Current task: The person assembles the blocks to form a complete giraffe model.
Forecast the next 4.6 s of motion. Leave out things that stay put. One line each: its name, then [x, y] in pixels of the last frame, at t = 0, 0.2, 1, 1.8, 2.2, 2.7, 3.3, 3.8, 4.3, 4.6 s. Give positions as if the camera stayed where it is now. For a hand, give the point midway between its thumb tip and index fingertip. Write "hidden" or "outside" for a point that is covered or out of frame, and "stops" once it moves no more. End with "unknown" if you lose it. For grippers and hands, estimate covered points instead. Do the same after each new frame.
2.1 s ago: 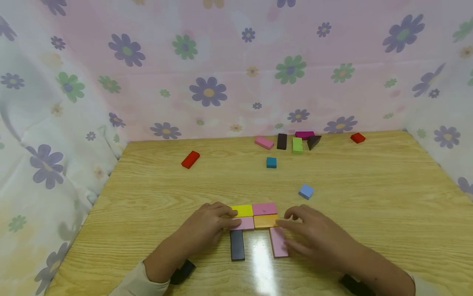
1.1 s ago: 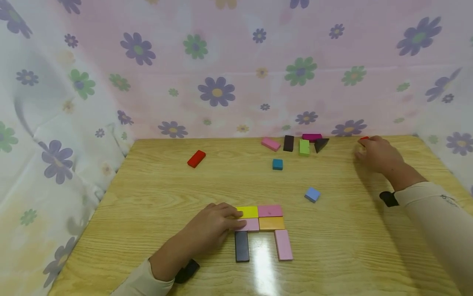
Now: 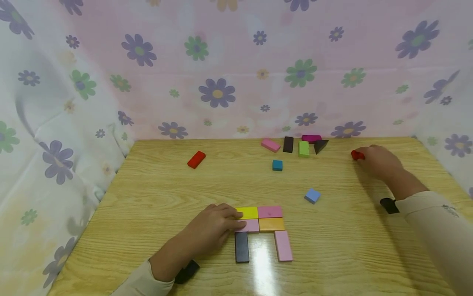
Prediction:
red square block: [358, 155] [354, 160] [320, 185] [264, 251] [245, 277] [241, 274] stops
right hand: [363, 158] [360, 163] [325, 190] [265, 256] [250, 278] [249, 276] [250, 269] [296, 206] [314, 195] [314, 198]

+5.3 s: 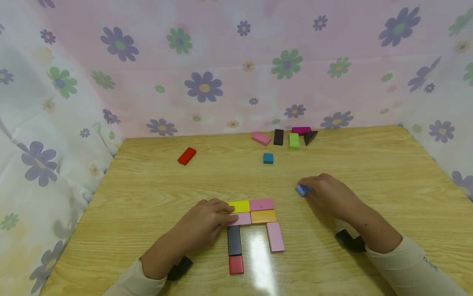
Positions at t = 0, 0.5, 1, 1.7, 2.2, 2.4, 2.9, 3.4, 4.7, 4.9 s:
light blue square block: [302, 189] [297, 196] [288, 220] [281, 262] [281, 264] [281, 263] stops
right hand: [307, 191] [302, 199] [294, 225] [284, 266] [283, 269] [283, 267] [283, 264] [284, 242] [297, 143] [297, 143]

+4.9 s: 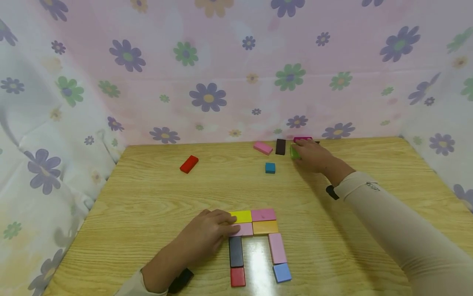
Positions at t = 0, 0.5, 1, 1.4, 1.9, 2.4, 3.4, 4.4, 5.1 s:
lime green rectangular block: [294, 151] [293, 156] [292, 170] [286, 189] [281, 208] stops
dark brown rectangular block: [281, 147] [281, 147] [281, 147] [281, 147] [281, 147] [281, 147] [281, 147] [280, 147] [285, 159]
right hand: [298, 153] [298, 157] [295, 173] [291, 191] [285, 211] [285, 214] [290, 166] [284, 149] [288, 161]

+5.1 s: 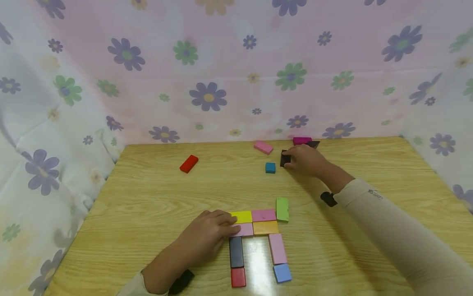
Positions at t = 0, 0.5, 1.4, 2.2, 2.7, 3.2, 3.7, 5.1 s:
dark brown rectangular block: [285, 159] [284, 173] [282, 187] stops
pink rectangular block: [263, 147] [263, 147] [263, 147] [263, 147] [263, 147] [262, 148] [261, 149] [283, 163]
right hand: [289, 161] [289, 175] [288, 190] [286, 177] [275, 155] [260, 147] [263, 150] [285, 161]

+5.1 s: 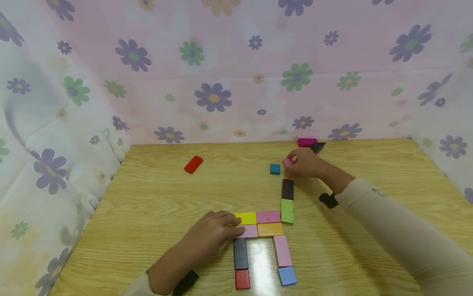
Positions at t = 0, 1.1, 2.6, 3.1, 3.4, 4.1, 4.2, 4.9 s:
magenta rectangular block: [307, 142] [307, 142] [302, 144] [296, 149] [292, 153] stops
right hand: [290, 163] [292, 167] [307, 146] [300, 149] [295, 155] [295, 158] [295, 158] [293, 154]

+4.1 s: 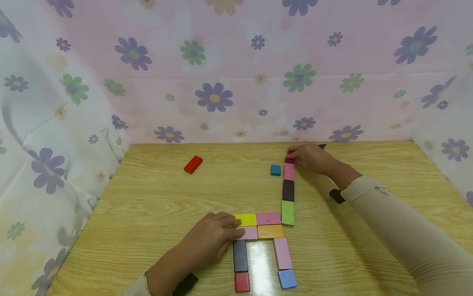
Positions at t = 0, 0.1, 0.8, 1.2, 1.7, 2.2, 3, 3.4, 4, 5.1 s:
teal square block: [276, 170] [276, 170] [276, 170] [276, 170] [275, 170] [277, 163] [300, 142] [298, 142] [297, 143] [294, 145]
right hand: [296, 159] [296, 159] [293, 155] [279, 166] [277, 171] [280, 164] [301, 144] [300, 143] [299, 144] [319, 144]

